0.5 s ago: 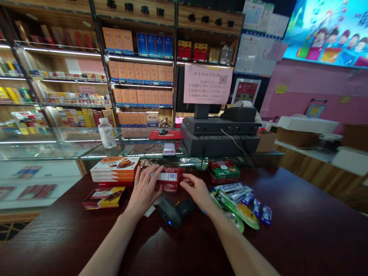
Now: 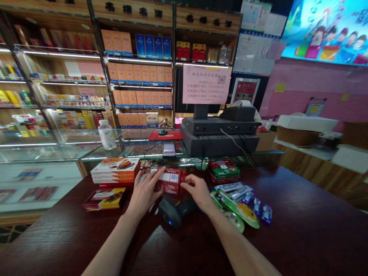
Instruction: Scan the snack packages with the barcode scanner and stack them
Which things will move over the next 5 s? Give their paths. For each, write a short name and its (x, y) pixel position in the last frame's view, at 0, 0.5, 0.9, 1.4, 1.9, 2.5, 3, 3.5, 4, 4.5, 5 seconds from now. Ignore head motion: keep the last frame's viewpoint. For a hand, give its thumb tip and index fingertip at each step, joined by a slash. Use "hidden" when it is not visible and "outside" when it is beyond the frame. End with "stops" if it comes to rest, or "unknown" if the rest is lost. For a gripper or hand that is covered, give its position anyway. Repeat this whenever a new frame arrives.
teal and red snack pack: (169, 181) (170, 179) (170, 180) (170, 176) (169, 178) (169, 176) (166, 171) (155, 170) stops
left hand: (160, 189)/(163, 168) (161, 186)/(156, 165) (157, 178)/(155, 175) (155, 177)/(153, 178) (153, 179)/(153, 181) (152, 178)/(155, 175) (153, 182)/(156, 167) (141, 180)/(148, 166) (141, 185)/(150, 172) stops
right hand: (182, 184)/(182, 184) (185, 181)/(187, 183) (185, 181)/(185, 181) (186, 179)/(185, 181) (188, 181)/(184, 178) (180, 192)/(182, 173) (182, 186)/(179, 169) (168, 182)/(166, 168) (164, 183)/(163, 170) stops

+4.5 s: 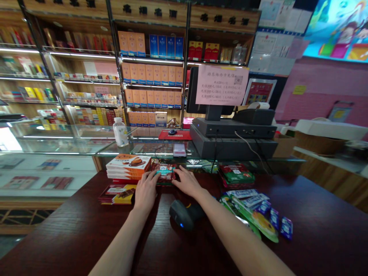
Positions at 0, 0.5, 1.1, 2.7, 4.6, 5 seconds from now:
green and red snack pack: (237, 172) (237, 172) (237, 172) (235, 172) (224, 176) (202, 173)
right hand: (173, 181)/(173, 170) (174, 180)/(173, 170) (180, 182)/(179, 168) (246, 178)/(243, 168) (234, 185)/(230, 174) (212, 184)/(208, 169)

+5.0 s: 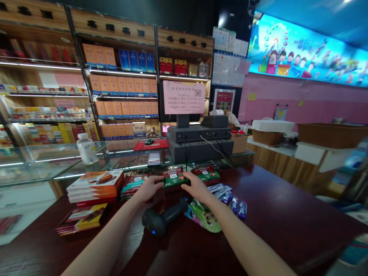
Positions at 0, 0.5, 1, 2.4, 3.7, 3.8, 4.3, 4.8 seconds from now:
green and red snack pack: (173, 178) (156, 179) (153, 178) (153, 186) (147, 184) (147, 184) (145, 187) (138, 184)
left hand: (164, 184)/(167, 178) (145, 193)/(147, 179) (141, 193)/(144, 180) (142, 188)/(136, 187) (144, 196)/(137, 174) (144, 195)/(137, 174) (140, 197)/(141, 175) (132, 195)/(133, 175)
right hand: (183, 186)/(180, 173) (169, 190)/(165, 175) (174, 185)/(165, 173) (170, 182)/(167, 176) (161, 194)/(157, 176) (161, 194)/(157, 176) (161, 196)/(155, 179) (167, 200)/(161, 188)

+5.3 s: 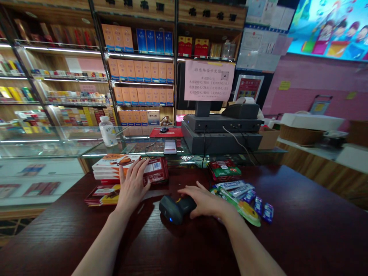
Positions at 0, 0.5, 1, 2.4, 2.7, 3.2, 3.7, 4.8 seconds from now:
black barcode scanner: (175, 209) (174, 195) (176, 185) (171, 213) stops
green and red snack pack: (154, 170) (153, 170) (153, 171) (162, 173) (168, 178) (169, 176) (172, 176) (169, 176)
left hand: (147, 179)/(148, 161) (146, 178)/(148, 160) (146, 181)/(149, 161) (154, 180)/(155, 163) (161, 185)/(165, 167) (161, 183)/(149, 159) (157, 177)/(157, 175) (152, 177)/(154, 175)
right hand: (190, 217)/(178, 193) (188, 201)/(179, 186) (184, 194)/(180, 179) (182, 186)/(179, 181) (181, 181)/(181, 173) (182, 179)/(183, 181) (187, 176)/(187, 177) (188, 175)/(182, 172)

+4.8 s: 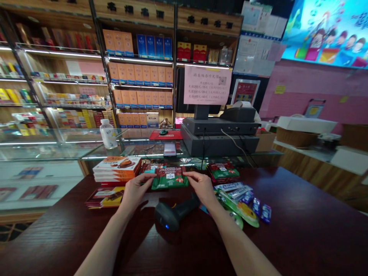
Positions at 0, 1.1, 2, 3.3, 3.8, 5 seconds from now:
green and red snack pack: (170, 178) (158, 169) (156, 170) (152, 168) stops
left hand: (153, 179)/(155, 177) (152, 182)/(150, 164) (149, 178)/(151, 171) (151, 180)/(159, 173) (168, 175)/(175, 173) (212, 175)/(213, 169)
right hand: (188, 177)/(182, 174) (168, 178)/(167, 165) (163, 175)/(164, 167) (177, 173)/(176, 168) (204, 172)/(201, 167) (233, 172)/(230, 168)

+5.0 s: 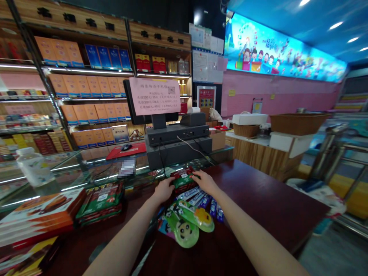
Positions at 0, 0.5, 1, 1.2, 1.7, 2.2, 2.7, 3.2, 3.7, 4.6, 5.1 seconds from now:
green and red snack pack: (183, 179) (184, 181) (174, 182) (164, 182) (135, 186) (126, 190) (125, 193) (125, 203) (125, 200) (124, 205) (125, 200)
left hand: (173, 187)/(176, 179) (178, 188)/(179, 183) (161, 190)/(166, 183) (146, 192)/(153, 183) (113, 208)/(118, 191) (101, 215)/(104, 195) (96, 218)/(101, 199) (88, 220)/(98, 212) (96, 214)/(96, 214) (99, 214)/(106, 201) (111, 219)/(105, 197)
right hand: (193, 177)/(191, 173) (194, 183)/(191, 182) (187, 189)/(181, 180) (177, 192)/(171, 180) (149, 201)/(142, 183) (144, 205)/(134, 187) (145, 198)/(131, 186) (140, 200)/(134, 198) (137, 200)/(138, 195) (130, 212)/(128, 193) (136, 213)/(132, 189)

